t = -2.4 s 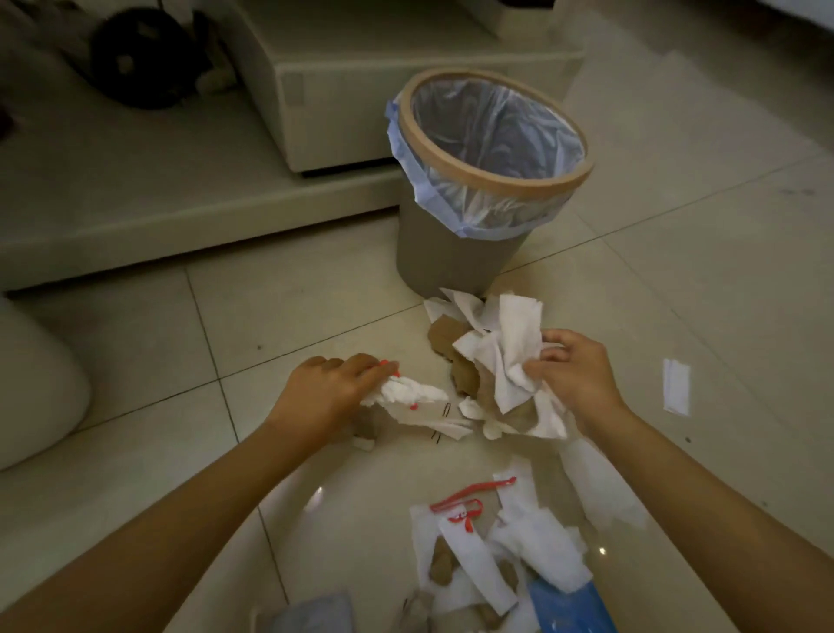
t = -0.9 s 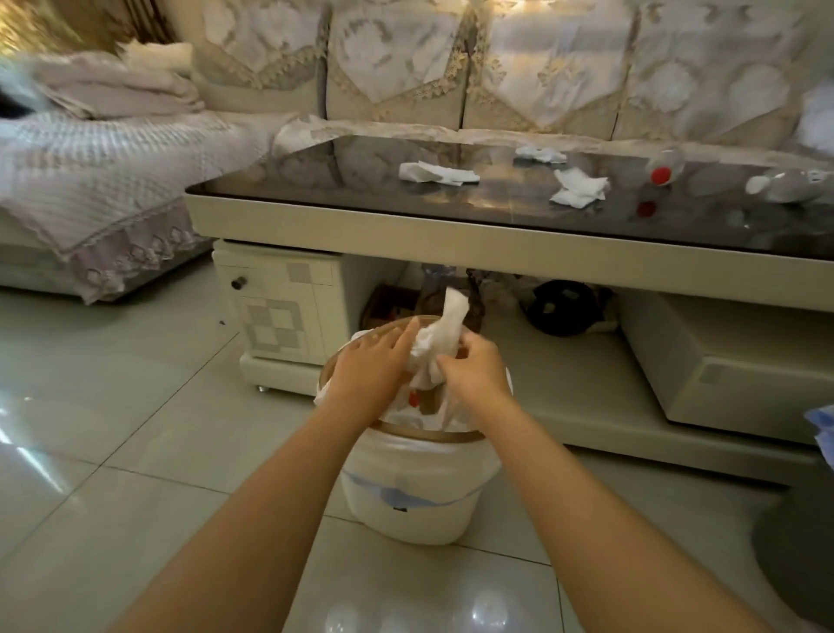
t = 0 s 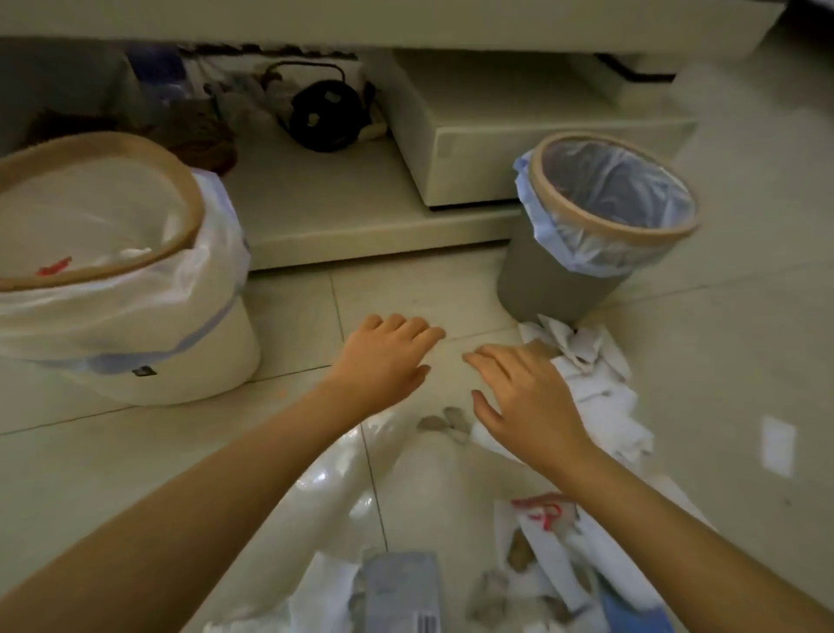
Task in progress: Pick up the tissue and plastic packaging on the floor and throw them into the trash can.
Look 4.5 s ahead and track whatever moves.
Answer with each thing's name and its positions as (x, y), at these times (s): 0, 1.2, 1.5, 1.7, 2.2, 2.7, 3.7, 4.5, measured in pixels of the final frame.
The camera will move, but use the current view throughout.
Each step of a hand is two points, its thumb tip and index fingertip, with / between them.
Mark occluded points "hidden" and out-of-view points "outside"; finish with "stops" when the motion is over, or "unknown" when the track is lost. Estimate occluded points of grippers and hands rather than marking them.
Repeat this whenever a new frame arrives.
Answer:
small white wrapper with blue print: (489, 440) (489, 440) (575, 416) (564, 428) (562, 443) (555, 428) (397, 294) (17, 248)
crumpled white tissue: (623, 437) (623, 437) (623, 437) (623, 437) (623, 437) (613, 408) (455, 295) outside
left hand: (432, 365)/(443, 326) (548, 401)/(569, 379) (559, 386)/(581, 370) (557, 403)/(573, 380) (547, 455)/(555, 411) (510, 426)/(520, 425) (363, 322)/(381, 304) outside
right hand: (480, 393)/(469, 358) (567, 483)/(569, 448) (556, 485)/(556, 445) (552, 485)/(550, 441) (593, 441)/(606, 417) (596, 447)/(594, 429) (459, 325)/(459, 318) (92, 231)/(66, 220)

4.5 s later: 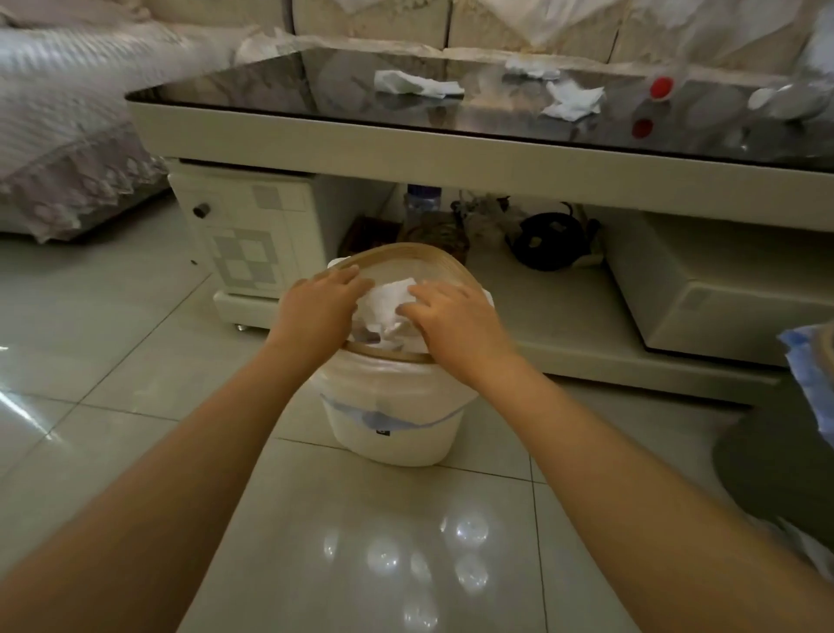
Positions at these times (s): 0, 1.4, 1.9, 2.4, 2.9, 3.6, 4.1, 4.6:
loose bunch of white tissues: outside outside outside (756, 568) (712, 592) (689, 587) (630, 590) (624, 607)
white tissues with cardboard piece: outside outside outside outside outside outside (810, 617) (783, 610)
left hand: (357, 308)/(370, 276) outside/(802, 567) outside (790, 625)/(763, 602) (755, 563)/(712, 554) (634, 586)/(658, 591) (599, 542)/(636, 544) (627, 608)/(667, 595)
right hand: (418, 323)/(403, 311) outside outside outside outside/(827, 627) outside/(782, 623) (777, 628)/(767, 602) (785, 630)/(769, 605)

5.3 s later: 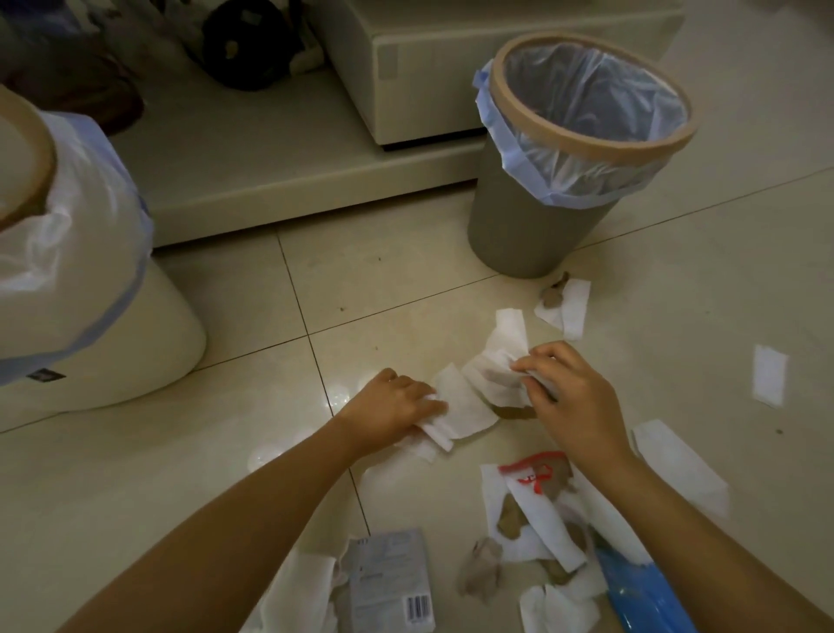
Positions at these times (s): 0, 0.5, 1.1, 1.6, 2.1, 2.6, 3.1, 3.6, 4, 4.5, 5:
loose bunch of white tissues: (450, 409) (346, 306) outside outside outside stops
white tissues with cardboard piece: (500, 365) (391, 297) outside outside outside stops
white tissue with brown scrap: (564, 305) (564, 305) (564, 305) (564, 305) (564, 305) (564, 305) (564, 305) (590, 309) (685, 344) (650, 358) (594, 402)
folded white tissue strip: (769, 375) (769, 375) (769, 375) (769, 375) (769, 375) (769, 375) (769, 375) (769, 375) (769, 375) (698, 361) (664, 442)
left hand: (402, 439)/(430, 412) (304, 337)/(322, 292) outside outside (34, 252)/(28, 200) (390, 349)/(401, 293) (534, 344)/(537, 297) (595, 319)/(601, 287) (692, 350)/(699, 328) (666, 363)/(665, 334) (610, 416)/(612, 383)
right hand: (524, 381)/(516, 368) (414, 335)/(404, 318) outside outside (111, 270)/(83, 195) (459, 362)/(461, 317) (568, 364)/(584, 328) (658, 381)/(672, 354) (723, 390)/(747, 375) (687, 397)/(706, 382) (689, 460)/(701, 450)

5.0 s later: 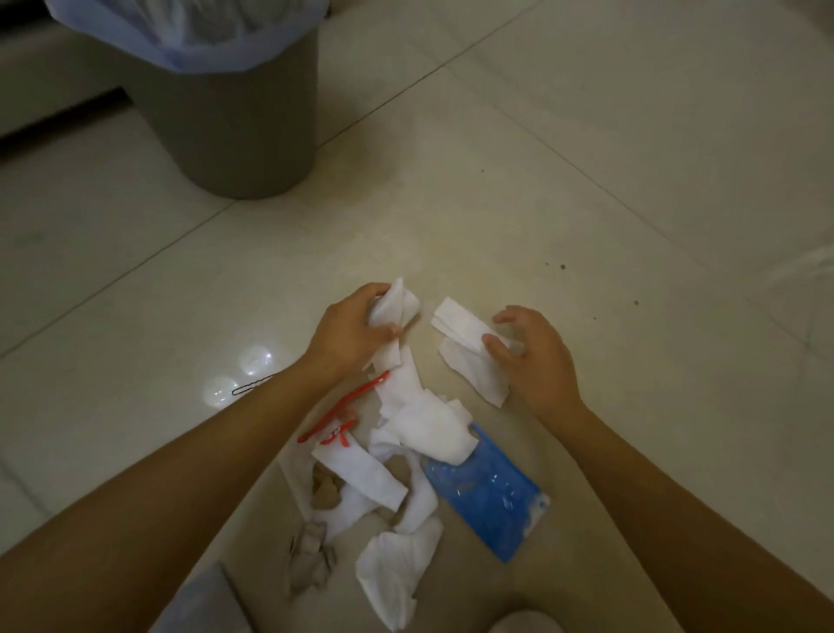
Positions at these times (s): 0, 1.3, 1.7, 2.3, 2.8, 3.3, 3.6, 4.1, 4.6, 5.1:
white tissue with brown scrap: (392, 313) outside hidden hidden hidden hidden hidden hidden hidden hidden
folded white tissue strip: (465, 325) outside hidden hidden hidden hidden hidden hidden hidden hidden
flat thin white tissue: (477, 371) outside hidden hidden hidden hidden hidden hidden hidden hidden
clear bag with red zip strip: (343, 457) (343, 457) (343, 457) (343, 457) (343, 457) (343, 457) (348, 440) (361, 428) (338, 441) (355, 455)
long wad of white tissue: (422, 415) (422, 415) (422, 415) (422, 415) (422, 415) (422, 415) (422, 415) (395, 413) (377, 418) (383, 423)
left hand: (400, 325)/(396, 287) outside unknown
right hand: (485, 336)/(495, 319) outside unknown

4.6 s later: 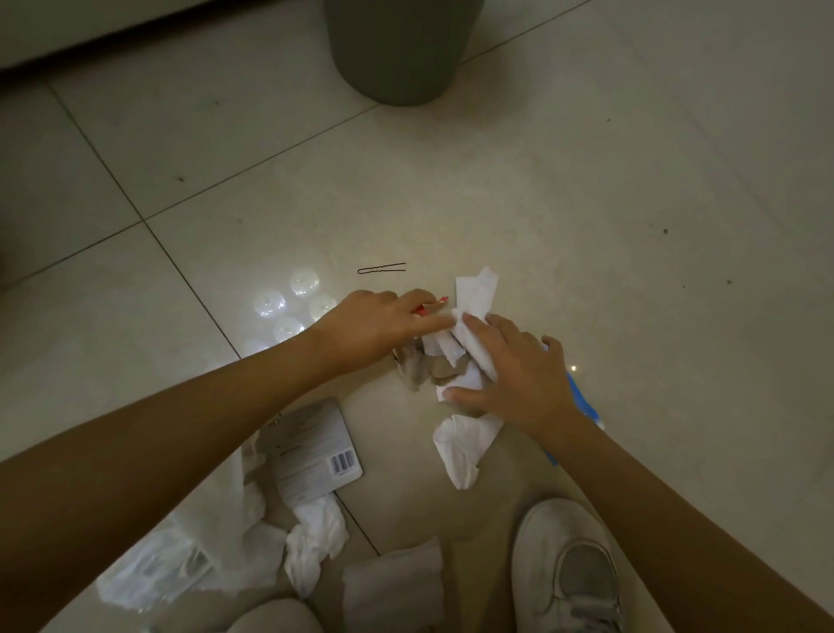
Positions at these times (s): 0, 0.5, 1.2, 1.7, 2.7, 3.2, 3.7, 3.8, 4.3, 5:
clear bag with red zip strip: (435, 333) (444, 352) (465, 301) (289, 224) hidden hidden hidden hidden hidden hidden
long wad of white tissue: (476, 320) (477, 329) (526, 298) (384, 210) outside outside outside hidden hidden hidden
round brown cardboard scrap: (447, 369) (447, 369) (462, 331) (374, 307) stops
folded white tissue piece: (460, 385) (460, 385) (450, 347) stops
left hand: (402, 329)/(447, 309) (397, 366)/(414, 357) (429, 289)/(441, 287) (256, 231)/(287, 212) unknown
right hand: (445, 390)/(470, 312) (482, 363)/(480, 331) (535, 328)/(535, 295) (420, 259)/(401, 212) unknown

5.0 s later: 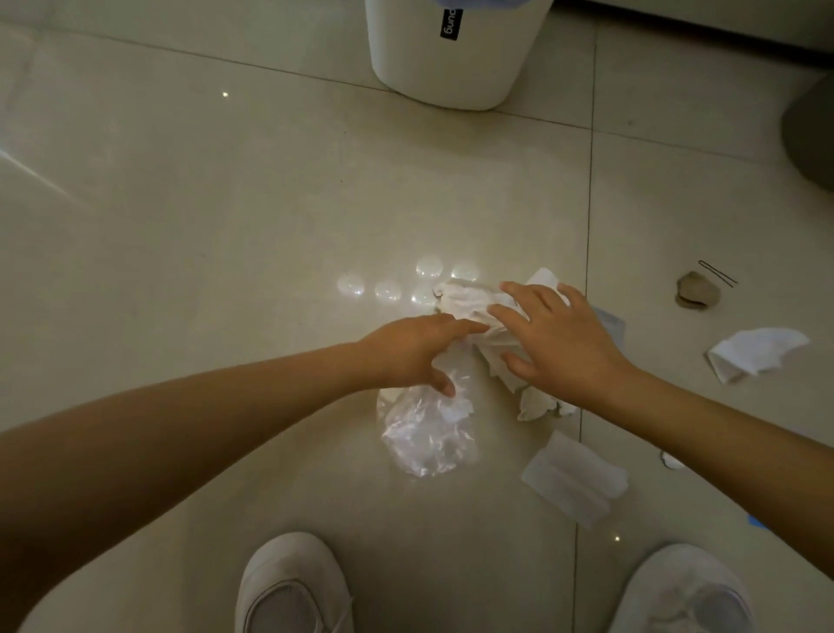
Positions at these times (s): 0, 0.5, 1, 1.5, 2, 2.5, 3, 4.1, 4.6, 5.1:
clear plastic packaging: (427, 415) (441, 420) (501, 338) (500, 322) (466, 319) (480, 331) (481, 349) outside outside outside
wrinkled white tissue sheet: (424, 428) (432, 437) (500, 351) (500, 338) (460, 341) (467, 352) (471, 366) outside hidden hidden
heap of crumpled white tissues: (480, 311) (480, 311) (480, 311) (525, 281) (486, 285) (492, 298) (486, 308) outside outside outside
small twisted white tissue: (543, 405) (543, 405) (543, 405) (543, 405) (550, 384) (552, 393) (547, 382) outside hidden hidden
grey packet with barcode: (607, 329) (607, 329) (607, 329) (607, 329) (607, 329) (572, 339) (570, 338) outside hidden hidden
left hand: (455, 391)/(483, 321) (420, 394)/(434, 346) (496, 320)/(509, 282) (500, 297)/(488, 284) (454, 305)/(449, 297) (452, 336)/(512, 255) (439, 346)/(482, 317) outside outside outside
right hand: (511, 361)/(501, 314) (510, 351)/(505, 305) (561, 342)/(562, 294) (550, 387)/(578, 317) (550, 381)/(562, 325) (547, 393)/(551, 318) (569, 396)/(565, 366) outside outside outside

